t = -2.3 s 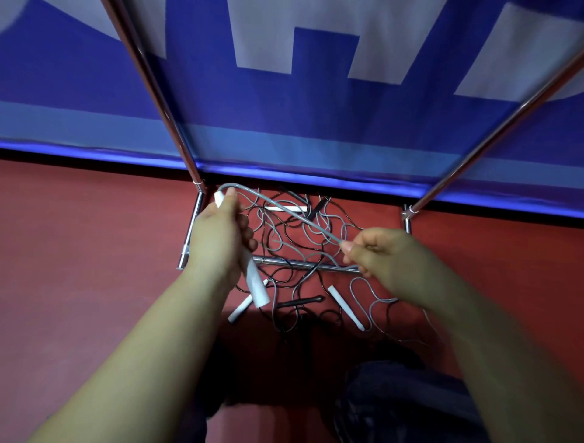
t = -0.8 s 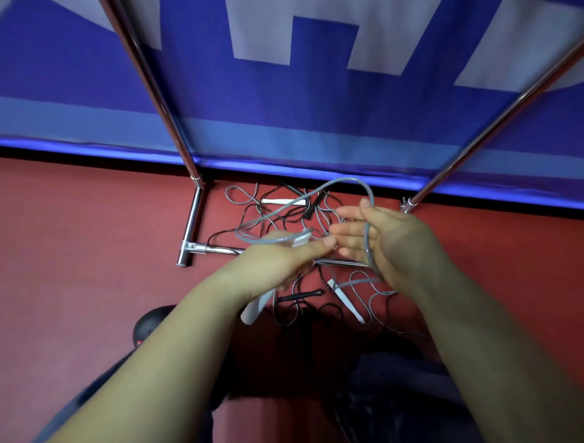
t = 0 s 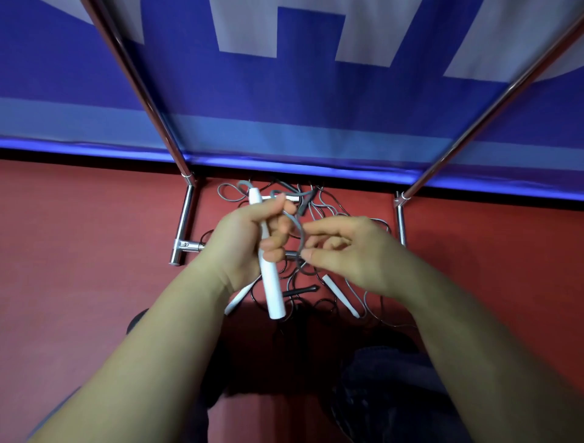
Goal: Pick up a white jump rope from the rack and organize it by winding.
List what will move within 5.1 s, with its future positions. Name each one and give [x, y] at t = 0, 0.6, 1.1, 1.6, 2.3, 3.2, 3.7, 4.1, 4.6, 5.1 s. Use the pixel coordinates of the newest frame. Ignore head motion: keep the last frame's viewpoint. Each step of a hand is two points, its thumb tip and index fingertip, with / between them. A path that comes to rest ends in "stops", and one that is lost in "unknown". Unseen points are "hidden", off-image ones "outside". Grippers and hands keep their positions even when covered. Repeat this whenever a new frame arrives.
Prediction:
white-handled jump rope with gray cord: [269, 248] [260, 247] [266, 246] [263, 241] [263, 244] [263, 246] [266, 248] [262, 243] [275, 230] [262, 244]
left hand: [290, 200]/[296, 213] [284, 196]/[304, 200] [295, 205]/[310, 222] [299, 216]/[312, 210] [295, 194]/[315, 205] [294, 201]/[314, 205] [299, 210]/[308, 225] [286, 196]/[302, 200] [305, 219]/[305, 233] [287, 206]/[301, 207]
right hand: [301, 253]/[293, 237] [305, 235]/[306, 248] [302, 241]/[305, 229] [326, 205]/[316, 215] [309, 241]/[321, 253] [323, 218]/[320, 227] [304, 234]/[305, 230] [318, 238]/[321, 250] [351, 186]/[338, 196] [361, 184]/[349, 195]

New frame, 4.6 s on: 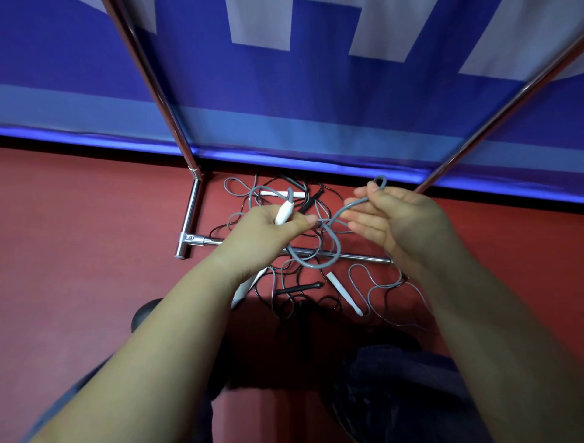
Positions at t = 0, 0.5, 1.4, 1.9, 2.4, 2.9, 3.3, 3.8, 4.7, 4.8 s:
white-handled jump rope with gray cord: [285, 224] [271, 238] [293, 226] [280, 243] [291, 228] [271, 239] [284, 223] [276, 236] [274, 239] [275, 241]
left hand: [316, 214]/[315, 228] [297, 200]/[312, 201] [324, 227]/[314, 239] [304, 194]/[317, 202] [329, 246]/[330, 231] [300, 193]/[308, 205] [317, 224]/[318, 233] [310, 207]/[313, 228] [318, 218]/[316, 231] [318, 218]/[314, 233]
right hand: [363, 182]/[350, 191] [373, 180]/[361, 191] [372, 179]/[363, 187] [299, 258]/[301, 260] [366, 176]/[355, 175] [306, 241]/[306, 237] [332, 200]/[325, 205] [307, 232]/[311, 225] [323, 200]/[323, 208] [323, 198]/[324, 206]

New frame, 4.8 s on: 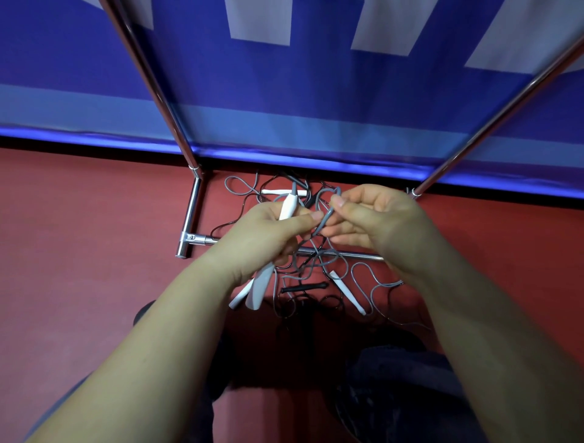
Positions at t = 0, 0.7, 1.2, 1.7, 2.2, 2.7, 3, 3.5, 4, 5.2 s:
white-handled jump rope with gray cord: [277, 241] [271, 237] [277, 245] [273, 239] [276, 251] [291, 255] [281, 244] [270, 241] [291, 229] [273, 244]
left hand: [322, 218]/[317, 233] [301, 193]/[313, 192] [319, 202]/[320, 228] [305, 195]/[325, 192] [325, 213]/[330, 220] [338, 237]/[328, 257] [324, 210]/[307, 232] [297, 184]/[301, 202] [340, 215]/[328, 236] [308, 191]/[314, 218]
right hand: [327, 197]/[327, 205] [315, 227]/[307, 240] [322, 199]/[312, 201] [324, 207]/[317, 214] [331, 197]/[325, 208] [336, 204]/[330, 217] [416, 165]/[410, 169] [299, 232]/[296, 234] [376, 164]/[370, 163] [310, 252]/[302, 246]

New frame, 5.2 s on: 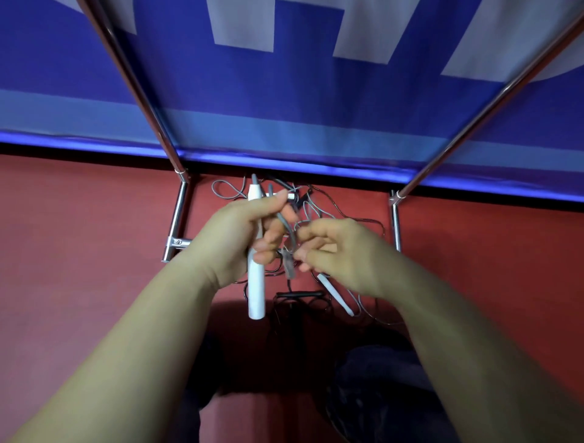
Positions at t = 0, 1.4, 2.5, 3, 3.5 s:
white-handled jump rope with gray cord: [257, 248] [286, 258] hidden [324, 219] [327, 225]
left hand: [291, 196]/[297, 222] [312, 244]/[312, 243] unknown
right hand: [295, 255]/[286, 249] [333, 179]/[322, 173] unknown

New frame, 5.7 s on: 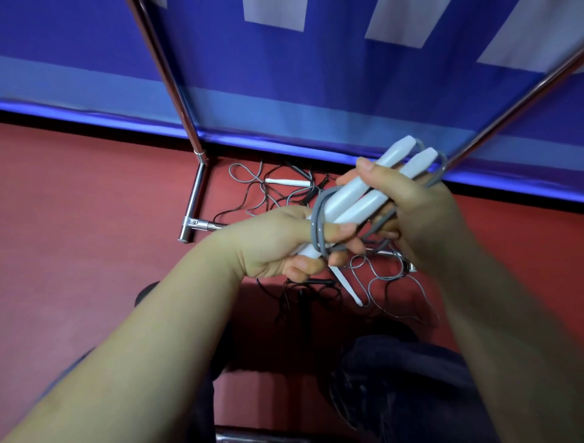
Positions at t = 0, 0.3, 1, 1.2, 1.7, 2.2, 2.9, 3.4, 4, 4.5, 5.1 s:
white-handled jump rope with gray cord: hidden [360, 197] [367, 179] [354, 181] [297, 201] [357, 256] [311, 189] [347, 255] [310, 199] [346, 241] [316, 192]

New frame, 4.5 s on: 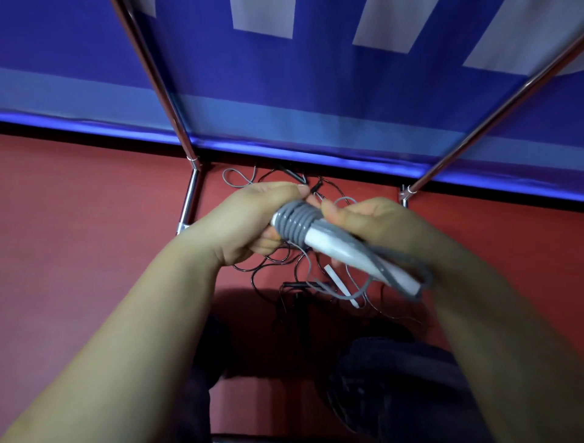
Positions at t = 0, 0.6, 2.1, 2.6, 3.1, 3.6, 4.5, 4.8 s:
white-handled jump rope with gray cord: [339, 245] [310, 196] [311, 221] [334, 238] [325, 191] [302, 187] [329, 194] [315, 189]
left hand: [310, 192]/[315, 219] [265, 168]/[276, 188] [274, 179]/[272, 203] [298, 179]/[305, 203] [274, 158]/[290, 183] [248, 163]/[254, 181] [278, 163]/[289, 184] [263, 161]/[272, 180]
right hand: [316, 208]/[330, 251] [293, 225]/[312, 244] [306, 231]/[324, 241] [326, 205]/[319, 251] [331, 197]/[322, 222] [322, 199]/[328, 217] [341, 176]/[339, 204] [330, 200]/[329, 228]

